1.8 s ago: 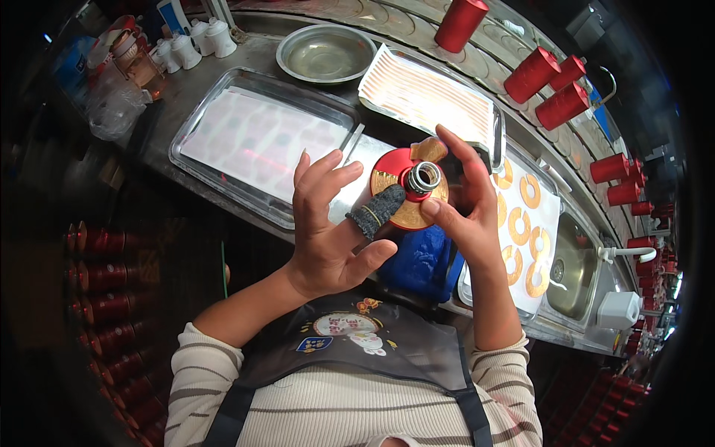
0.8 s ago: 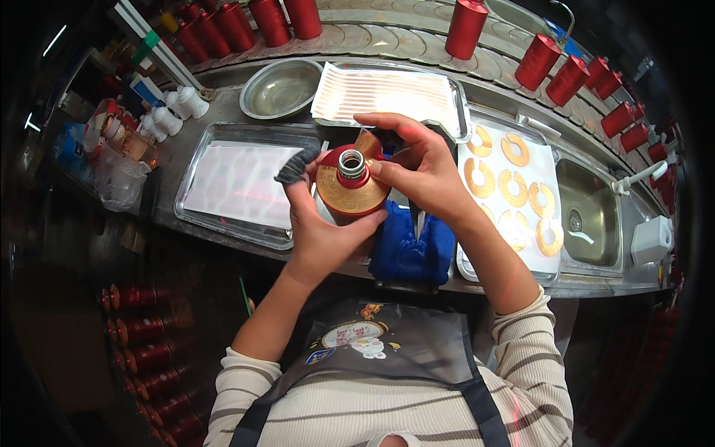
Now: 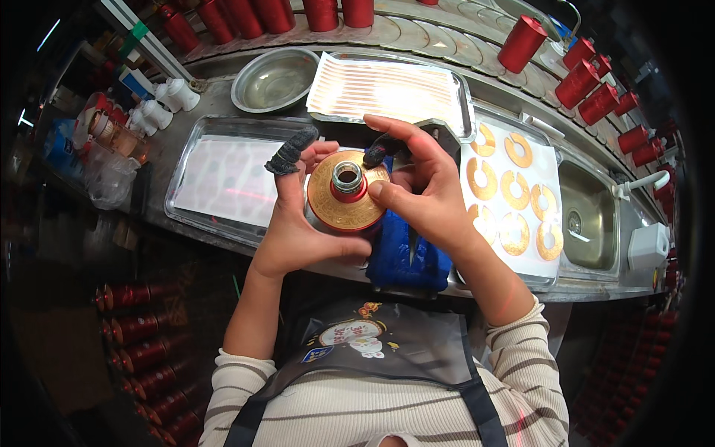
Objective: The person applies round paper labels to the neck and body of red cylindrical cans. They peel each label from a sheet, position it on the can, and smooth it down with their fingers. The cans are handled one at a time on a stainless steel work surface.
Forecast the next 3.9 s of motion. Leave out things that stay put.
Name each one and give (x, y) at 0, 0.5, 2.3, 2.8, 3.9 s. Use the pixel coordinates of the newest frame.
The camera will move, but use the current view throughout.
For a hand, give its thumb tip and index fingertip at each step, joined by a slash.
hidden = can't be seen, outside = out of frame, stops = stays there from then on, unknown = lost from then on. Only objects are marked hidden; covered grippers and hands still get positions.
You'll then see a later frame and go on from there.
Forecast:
dark blue scraper: (413, 241) (411, 252) (409, 250) (419, 253) (418, 197)
left hand: (369, 243)/(330, 144) (343, 206)/(342, 141) (352, 221)/(348, 152) (356, 220)/(350, 155) (355, 218)/(355, 155)
right hand: (374, 190)/(372, 121) (382, 202)/(381, 150) (362, 225)/(371, 163) (378, 207)/(374, 163) (410, 186)/(423, 166)

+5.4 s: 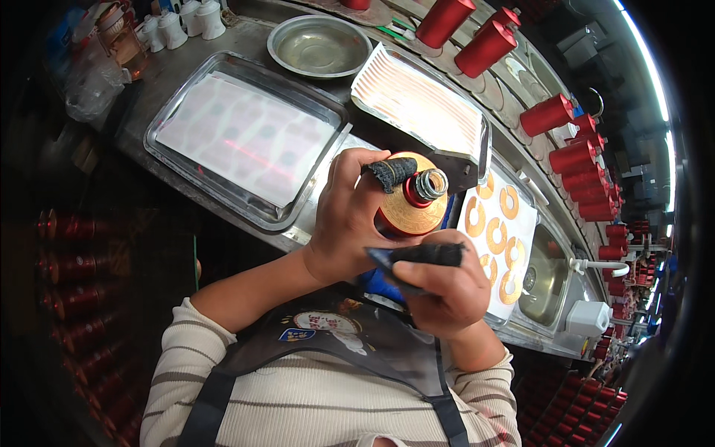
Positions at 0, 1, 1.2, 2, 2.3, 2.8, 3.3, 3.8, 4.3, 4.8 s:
red cylindrical bottle: (407, 199) (396, 200) (401, 201) (392, 198) (389, 193) (389, 192) (387, 194) (386, 206) stops
gold ring label: (410, 210) (396, 203) (399, 203) (387, 203) (390, 208) (388, 200) (385, 208) (381, 223) (385, 224) (387, 219)
dark blue scraper: (400, 268) (433, 239) (432, 239) (430, 239) (373, 259) (408, 274) (437, 230) (447, 171) (449, 224) (445, 158)
left hand: (416, 233)/(403, 168) (400, 250)/(382, 151) (405, 253)/(386, 157) (395, 247)/(396, 154) (399, 230)/(371, 162) (399, 237)/(366, 160) (396, 232)/(385, 159) (382, 253)/(394, 172) (397, 253)/(397, 175) (382, 257)/(382, 162)
right hand: (404, 272)/(397, 264) (419, 238)/(431, 230) (413, 239)/(428, 229) (413, 245)/(427, 229) (384, 265)/(375, 246) (396, 274)/(404, 265) (432, 215)/(448, 209) (435, 162)/(448, 154) (437, 214)/(454, 201) (431, 154)/(440, 138)

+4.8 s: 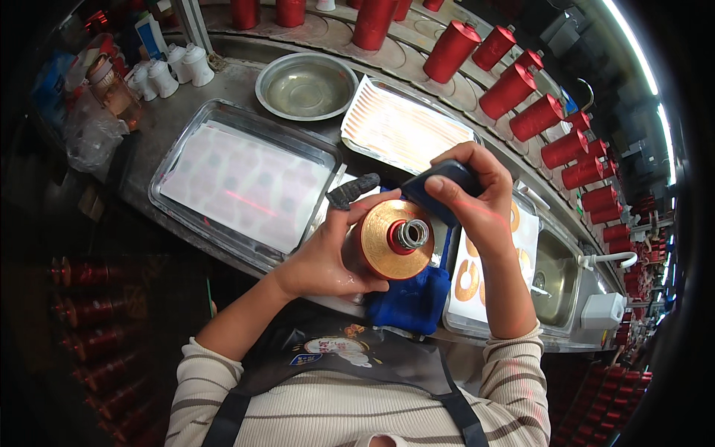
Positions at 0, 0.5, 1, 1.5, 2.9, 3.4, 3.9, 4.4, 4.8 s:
red cylindrical bottle: (388, 241) (388, 239) (388, 233) (399, 227) (400, 227) (397, 223) (418, 210) (432, 277) (431, 268)
gold ring label: (389, 254) (388, 255) (387, 245) (403, 228) (399, 243) (396, 222) (422, 169) (443, 224) (441, 213)
dark blue scraper: (438, 188) (435, 177) (451, 212) (422, 282) (460, 172) (418, 260) (472, 283) (442, 302) (442, 308)
left hand: (388, 291)/(378, 199) (381, 290)/(383, 201) (391, 275)/(373, 196) (411, 254)/(379, 182) (398, 274)/(402, 200) (401, 261)/(383, 196) (428, 244)/(380, 149) (457, 271)/(415, 230) (458, 260)/(409, 218)
right hand: (423, 187)/(430, 169) (421, 172)/(430, 159) (435, 215)/(448, 202) (419, 284)/(416, 274) (443, 171)/(452, 162) (420, 270)/(417, 257) (473, 272)/(478, 258) (431, 303)/(440, 264) (432, 291)/(438, 256)

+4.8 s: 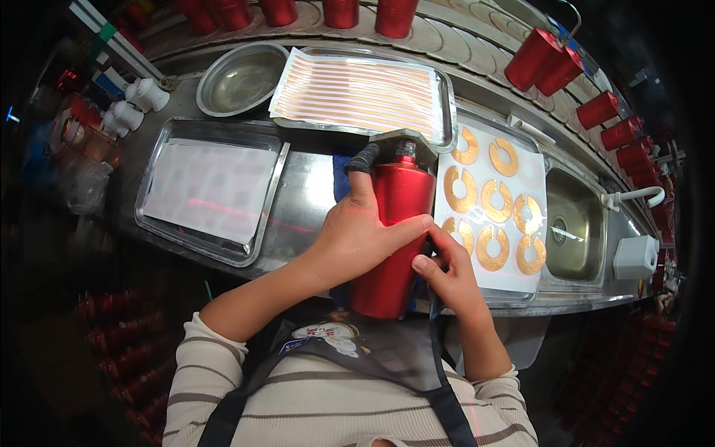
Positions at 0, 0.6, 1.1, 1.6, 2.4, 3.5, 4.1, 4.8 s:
dark blue scraper: (429, 279) (463, 287) (468, 288) (467, 287) (457, 284) (520, 364) (495, 328) (460, 318)
translucent white cover sheet: (209, 187) (209, 187) (207, 186) (209, 188) (150, 102) (533, 354) hidden hidden
left hand: (427, 220)/(368, 182) (243, 226)/(247, 202) (251, 239)/(246, 215) (234, 222)/(238, 202) (99, 57)/(98, 35) (208, 164)/(213, 152) (215, 213)/(217, 214) (174, 219)/(198, 220)
right hand: (410, 261)/(418, 219) (452, 242)/(446, 220) (455, 239)/(453, 219) (454, 238)/(450, 218) (453, 227)/(461, 183) (532, 358)/(524, 360) (504, 317)/(504, 320) (455, 316)/(463, 316)

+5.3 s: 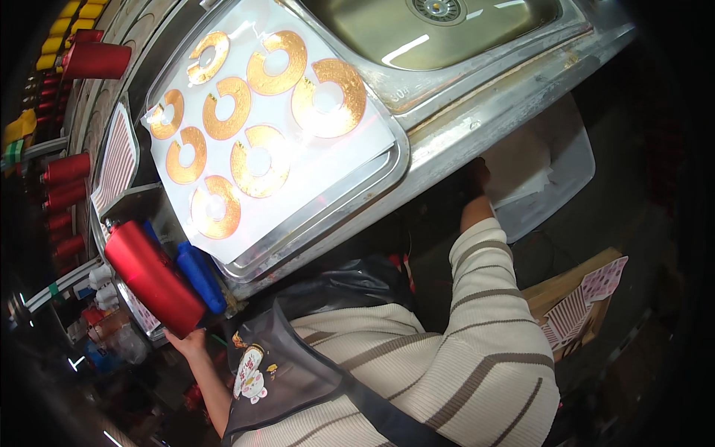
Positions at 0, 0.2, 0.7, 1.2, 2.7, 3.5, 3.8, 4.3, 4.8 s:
dark blue scraper: hidden hidden hidden hidden (264, 220) (206, 290) (178, 312) (173, 312) (161, 311)
pink label with gold print: (150, 292) (150, 292) (150, 292) (150, 292) (144, 294) (90, 367) (135, 303) (153, 287) (151, 289)
left hand: (160, 326)/(169, 308) (161, 327)/(169, 310) (165, 328)/(178, 311) (177, 332)/(194, 310) (135, 265)/(133, 266) (101, 345)/(69, 335) (109, 265)/(102, 257) (182, 326)/(148, 289) (194, 330)/(155, 290)
right hand: (467, 161)/(469, 164) (458, 169)/(461, 173) (427, 166)/(433, 166) (481, 163)/(489, 160) (197, 137)/(197, 103) (230, 322)/(171, 252) (182, 316)/(139, 255) (187, 315)/(140, 276) (170, 306)/(125, 260)

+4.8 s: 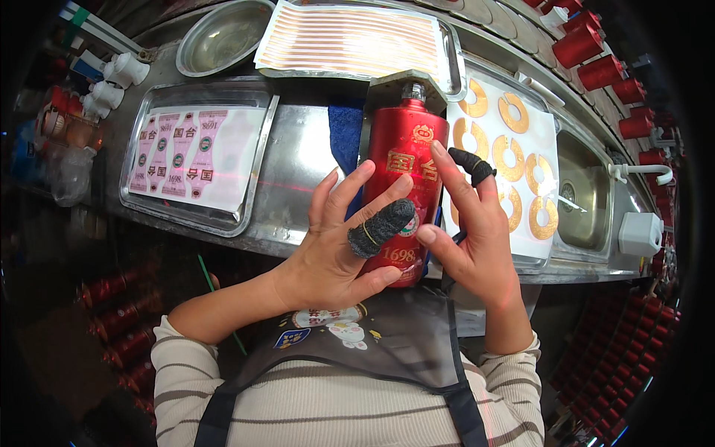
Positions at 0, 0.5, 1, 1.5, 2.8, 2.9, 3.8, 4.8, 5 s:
dark blue scraper: (455, 246) (456, 253) (443, 266) (451, 260) (457, 275) (457, 276) (452, 271) (453, 265) (452, 258)
left hand: (394, 273)/(411, 207) (391, 274)/(403, 192) unknown
right hand: (412, 236)/(429, 153) (412, 247)/(425, 167) (404, 273)/(416, 187) (409, 245)/(431, 150) (418, 256)/(427, 171) (419, 256)/(427, 170) (412, 252)/(432, 160) (409, 240)/(428, 147) (409, 238)/(426, 145)

